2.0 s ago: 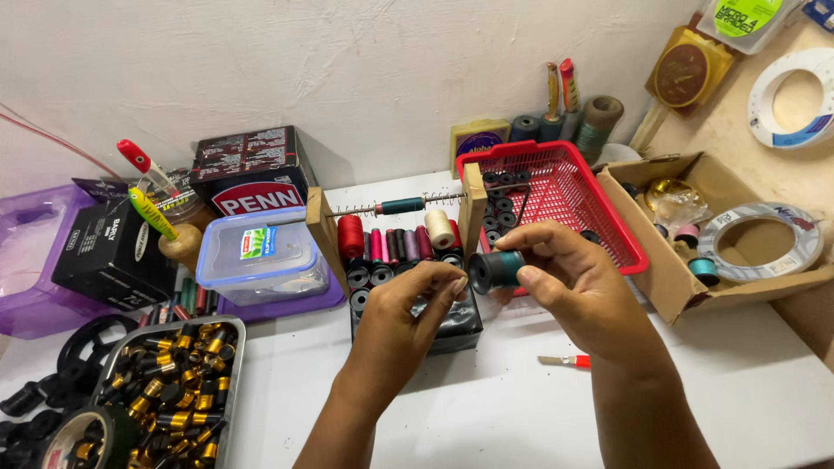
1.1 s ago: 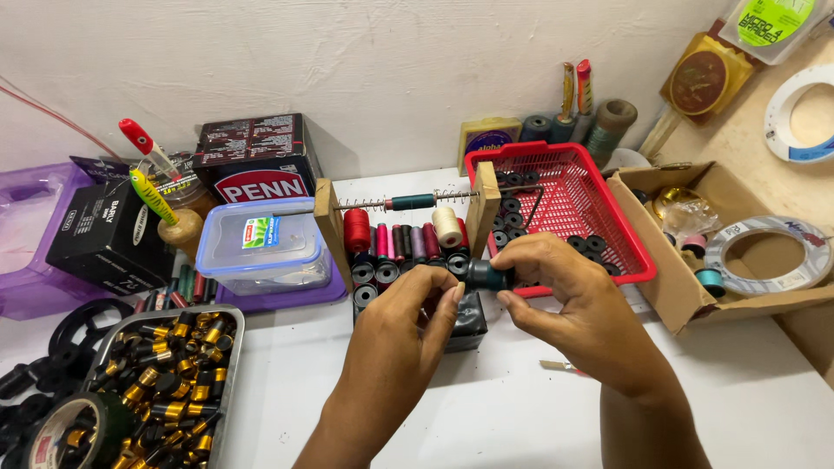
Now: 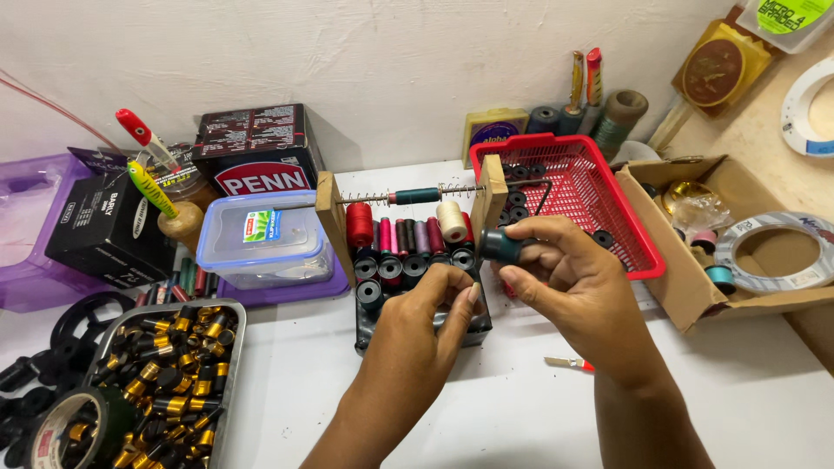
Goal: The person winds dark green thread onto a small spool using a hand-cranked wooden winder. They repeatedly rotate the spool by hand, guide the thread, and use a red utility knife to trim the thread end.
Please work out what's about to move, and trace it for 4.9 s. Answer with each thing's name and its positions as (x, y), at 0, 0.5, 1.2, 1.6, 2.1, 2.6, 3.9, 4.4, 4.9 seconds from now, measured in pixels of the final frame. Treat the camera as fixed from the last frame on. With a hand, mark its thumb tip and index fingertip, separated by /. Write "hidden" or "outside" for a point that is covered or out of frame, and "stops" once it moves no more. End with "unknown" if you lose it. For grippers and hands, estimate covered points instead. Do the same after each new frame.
black spool of dark green thread: (502, 248) (500, 259) (501, 333) (484, 297) (498, 269) (515, 250) (505, 261) (509, 307) (497, 300)
left hand: (473, 295)/(472, 302) (470, 292)/(471, 296) (446, 281)/(447, 274) (430, 290)/(430, 289) (450, 311)/(446, 312) (463, 309)/(462, 313) (471, 289)/(467, 291) (463, 281)/(461, 280) (439, 297)/(441, 299)
right hand: (506, 278)/(509, 238) (513, 278)/(507, 244) (523, 346)/(502, 310) (496, 323)/(485, 288) (508, 299)/(506, 261) (516, 281)/(527, 239) (528, 270)/(520, 258) (538, 311)/(515, 293) (508, 328)/(501, 293)

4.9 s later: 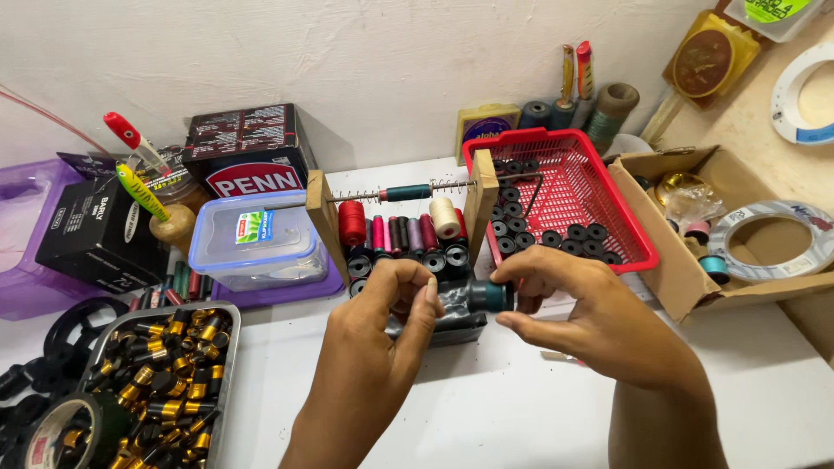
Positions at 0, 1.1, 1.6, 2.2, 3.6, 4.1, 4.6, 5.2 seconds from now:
black spool of dark green thread: (490, 296) (517, 242) (519, 240) (514, 250) (515, 251) (516, 269) (484, 314) (496, 261)
left hand: (430, 293)/(433, 295) (460, 296)/(464, 308) (468, 297)/(468, 305) (469, 295)/(472, 297) (467, 286)/(471, 289) (461, 282)/(466, 280) (434, 278)/(436, 279) (449, 304)/(451, 304)
right hand: (502, 323)/(495, 289) (520, 272)/(531, 231) (527, 269)/(537, 229) (536, 266)/(532, 242) (542, 249)/(526, 248) (548, 266)/(526, 260) (501, 334)/(492, 302) (507, 291)/(508, 252)

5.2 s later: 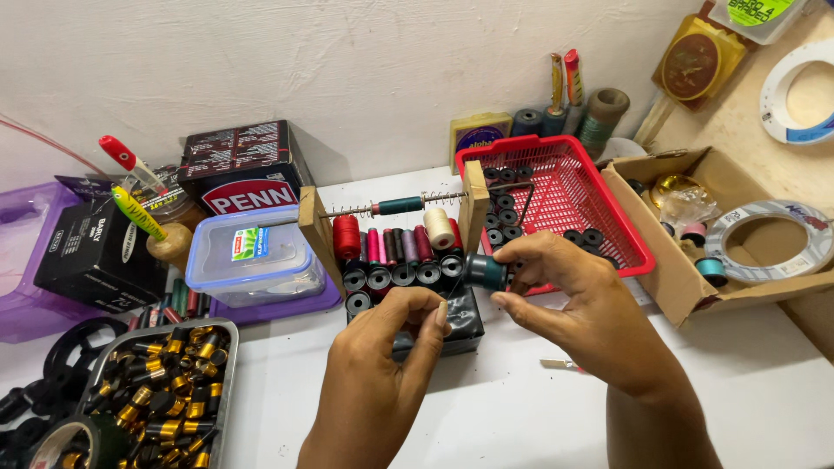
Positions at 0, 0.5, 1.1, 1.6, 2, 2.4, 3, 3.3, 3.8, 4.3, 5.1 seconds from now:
black spool of dark green thread: (486, 272) (498, 252) (503, 243) (495, 246) (488, 250) (478, 261) (475, 295) (478, 347) (481, 273) (484, 266) (486, 261)
left hand: (438, 318)/(441, 318) (449, 314)/(449, 317) (452, 312)/(451, 316) (452, 308)/(451, 312) (446, 301)/(448, 304) (447, 293)/(446, 296) (440, 288)/(446, 284) (412, 279)/(419, 266) (417, 319)/(420, 319) (426, 337)/(422, 340) (434, 319)/(430, 324)
right hand: (498, 303)/(497, 264) (506, 284)/(513, 243) (512, 277)/(516, 226) (505, 274)/(505, 232) (504, 260)/(500, 243) (501, 257)/(488, 263) (496, 293)/(476, 289) (498, 364)/(486, 336) (490, 303)/(489, 263) (491, 297)/(495, 256) (498, 283)/(498, 256)

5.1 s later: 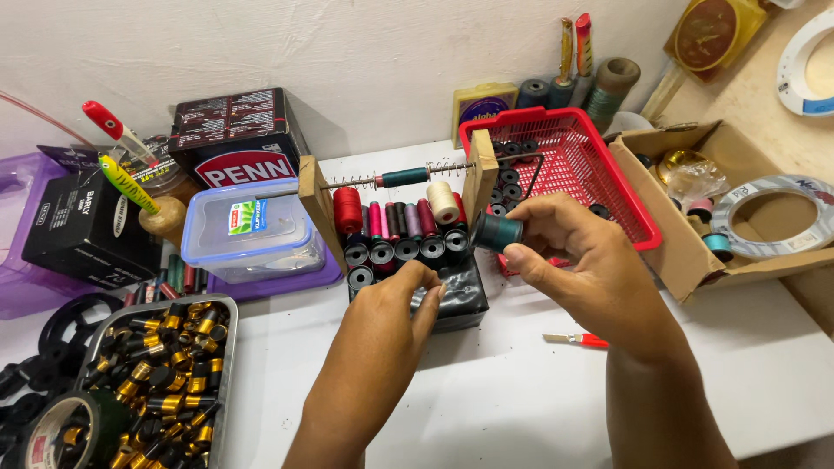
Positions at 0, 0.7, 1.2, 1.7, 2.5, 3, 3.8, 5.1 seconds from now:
black spool of dark green thread: (496, 232) (490, 260) (493, 339) (483, 271) (503, 223) (521, 198) (518, 203) (490, 241)
left hand: (441, 293)/(437, 298) (442, 280)/(444, 282) (422, 253)/(429, 241) (408, 287)/(411, 281) (429, 296)/(429, 298) (443, 294)/(440, 295) (444, 284)/(447, 292) (444, 273)/(448, 281)
right hand: (509, 255)/(509, 226) (514, 266)/(498, 251) (522, 348)/(501, 322) (492, 299)/(491, 267) (502, 257)/(512, 217) (529, 223)/(531, 191) (531, 220)/(534, 196) (514, 232)/(500, 236)

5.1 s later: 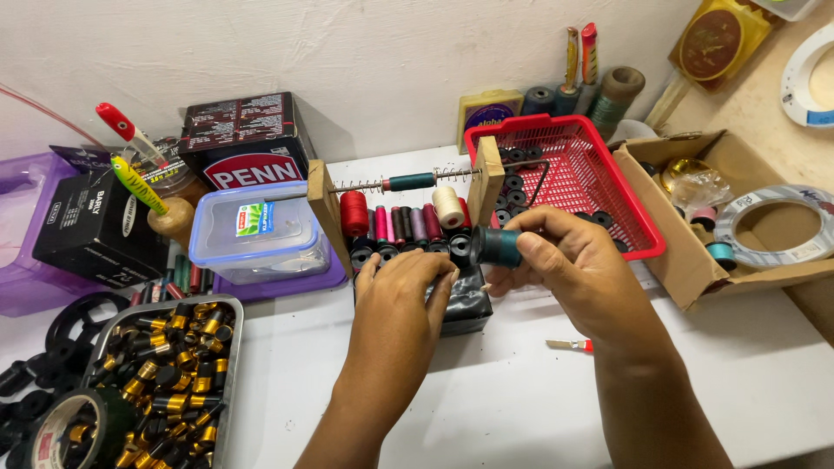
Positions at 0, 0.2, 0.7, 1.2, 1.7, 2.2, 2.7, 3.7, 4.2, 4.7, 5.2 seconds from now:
black spool of dark green thread: (496, 246) (496, 252) (476, 321) (486, 252) (502, 234) (507, 222) (512, 214) (515, 211) (510, 214) stops
left hand: (450, 277)/(454, 285) (448, 276)/(454, 282) (412, 257)/(415, 260) (429, 288)/(428, 285) (437, 295)/(436, 294) (454, 293)/(449, 298) (454, 294)/(449, 300) (455, 287)/(455, 293) stops
right hand: (521, 237)/(506, 242) (520, 241)/(505, 246) (494, 330)/(485, 312) (493, 279)/(493, 246) (508, 265)/(513, 226) (516, 249)/(518, 217) (520, 239)/(524, 208) (527, 237)/(530, 200) (522, 238)/(525, 199) stops

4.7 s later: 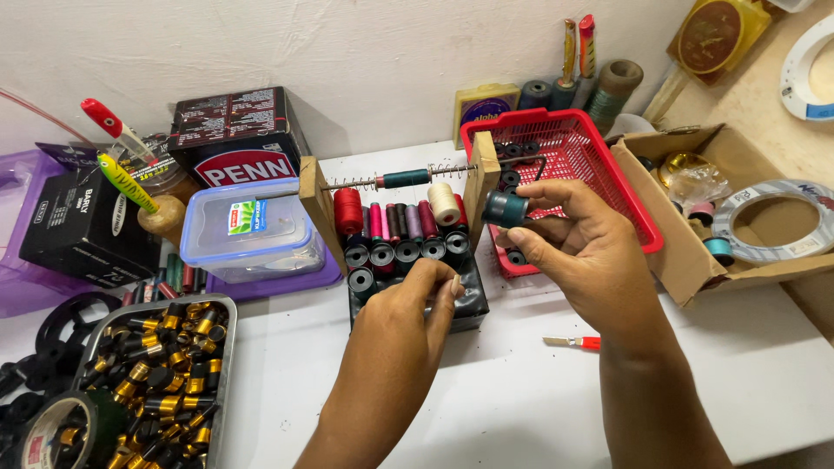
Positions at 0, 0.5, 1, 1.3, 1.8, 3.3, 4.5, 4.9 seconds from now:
black spool of dark green thread: (504, 208) (502, 213) (500, 217) (506, 222) (506, 226) (480, 259) (504, 222) (506, 218)
left hand: (453, 289)/(450, 296) (455, 286)/(450, 292) (459, 283)/(453, 286) (462, 287)/(457, 278) (460, 281)/(457, 288) (427, 286)/(427, 286) (454, 300)/(449, 298) (456, 294)/(450, 295)
right hand: (515, 234)/(520, 195) (516, 231)/(518, 191) (509, 240)/(510, 204) (521, 226)/(523, 215) (530, 219)/(521, 221) (485, 287)/(487, 259) (512, 246)/(516, 212) (511, 253)/(517, 207)

